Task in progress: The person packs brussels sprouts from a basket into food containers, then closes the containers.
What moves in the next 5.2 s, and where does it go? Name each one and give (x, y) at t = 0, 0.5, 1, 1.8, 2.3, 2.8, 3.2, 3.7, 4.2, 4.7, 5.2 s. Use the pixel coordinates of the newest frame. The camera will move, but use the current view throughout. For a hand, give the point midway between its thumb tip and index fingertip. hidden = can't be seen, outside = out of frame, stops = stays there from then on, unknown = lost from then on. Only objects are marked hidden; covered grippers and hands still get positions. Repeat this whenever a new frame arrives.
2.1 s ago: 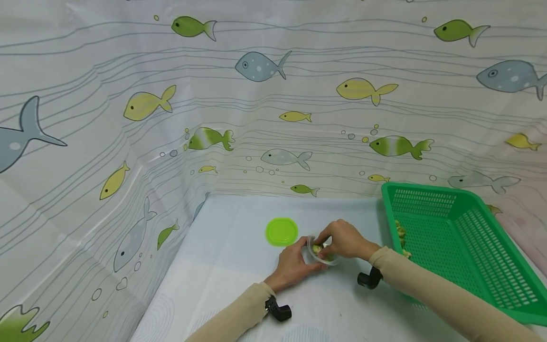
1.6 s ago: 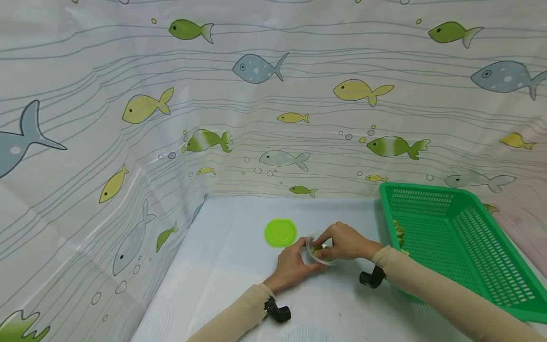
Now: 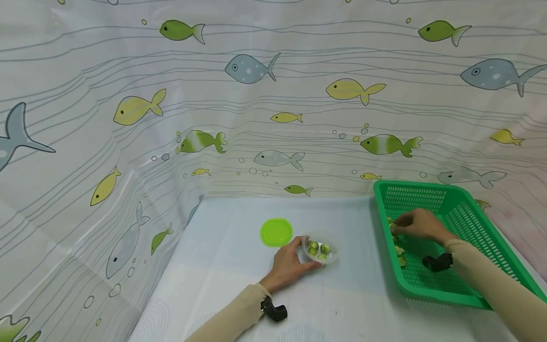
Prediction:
brussels sprout: (394, 229) (393, 228) (393, 227) (400, 220) (399, 208) (386, 203) (367, 205) (340, 218) (327, 234) (327, 246) (325, 249)
right hand: (390, 231) (389, 231) (389, 231) (396, 221) (398, 209) (387, 204) (366, 206) (337, 219) (324, 236) (322, 250) (319, 253)

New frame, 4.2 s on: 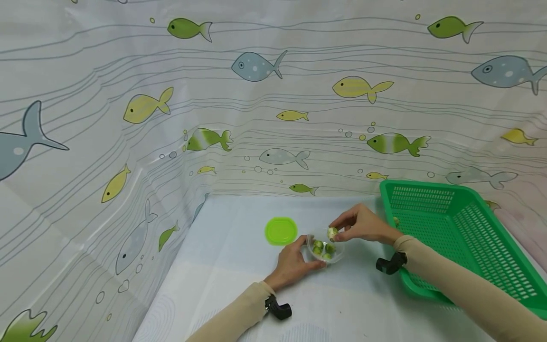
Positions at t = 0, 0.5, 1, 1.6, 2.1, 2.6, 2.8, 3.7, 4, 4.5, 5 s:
brussels sprout: (332, 233) (332, 245) (330, 249) stops
right hand: (329, 235) (327, 249) (324, 252) (325, 253) (332, 233) (389, 200) (396, 209) (392, 221) (391, 222) (391, 218) (395, 214)

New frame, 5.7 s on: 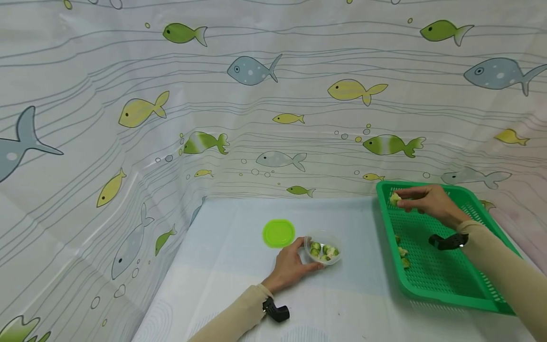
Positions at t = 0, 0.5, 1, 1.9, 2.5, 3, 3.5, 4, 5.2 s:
brussels sprout: (395, 199) (368, 207) (338, 224) (322, 239) (320, 246) stops
right hand: (395, 199) (366, 208) (335, 223) (317, 242) (316, 249) (319, 243) (373, 201) (398, 229) (393, 242)

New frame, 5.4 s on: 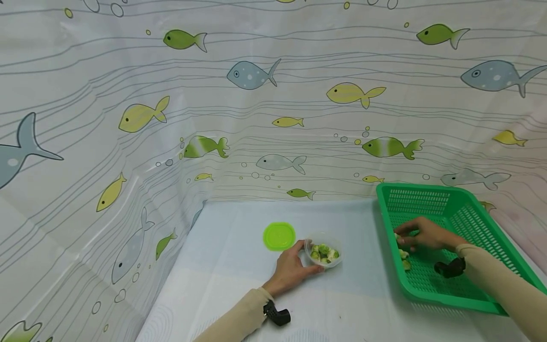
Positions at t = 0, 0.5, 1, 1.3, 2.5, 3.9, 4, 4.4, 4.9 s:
brussels sprout: (399, 238) (399, 225) (402, 211) (396, 205) (329, 228) (323, 243) stops
right hand: (394, 239) (398, 226) (402, 212) (396, 207) (327, 228) (312, 248) (312, 247) (314, 243) (374, 216)

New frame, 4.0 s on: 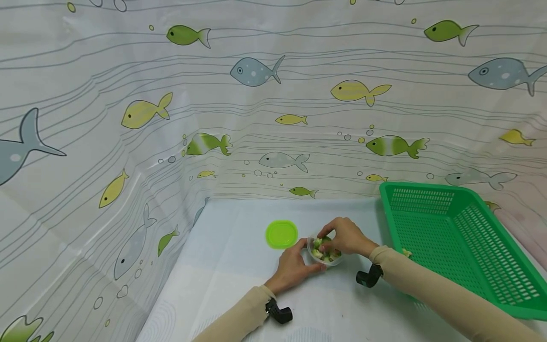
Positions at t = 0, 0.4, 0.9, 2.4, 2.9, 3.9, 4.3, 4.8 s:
brussels sprout: (407, 253) (407, 253) (407, 253) (408, 253) (408, 254) (410, 223) (406, 211) (380, 207)
right hand: (315, 246) (316, 242) (378, 215) (402, 257) (404, 256) (410, 224) (406, 210) (380, 208)

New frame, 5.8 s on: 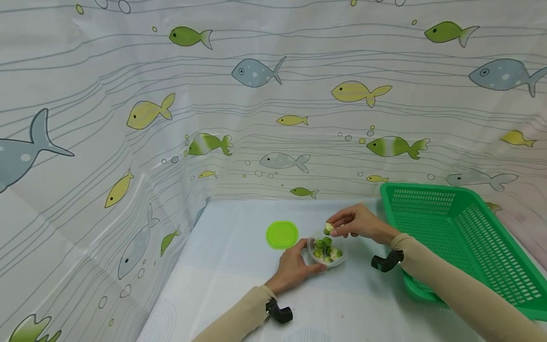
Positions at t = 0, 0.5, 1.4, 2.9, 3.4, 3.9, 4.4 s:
brussels sprout: (328, 229) (328, 246) (327, 251) stops
right hand: (326, 228) (326, 248) (327, 248) (410, 269) (406, 260) (407, 267) (406, 267)

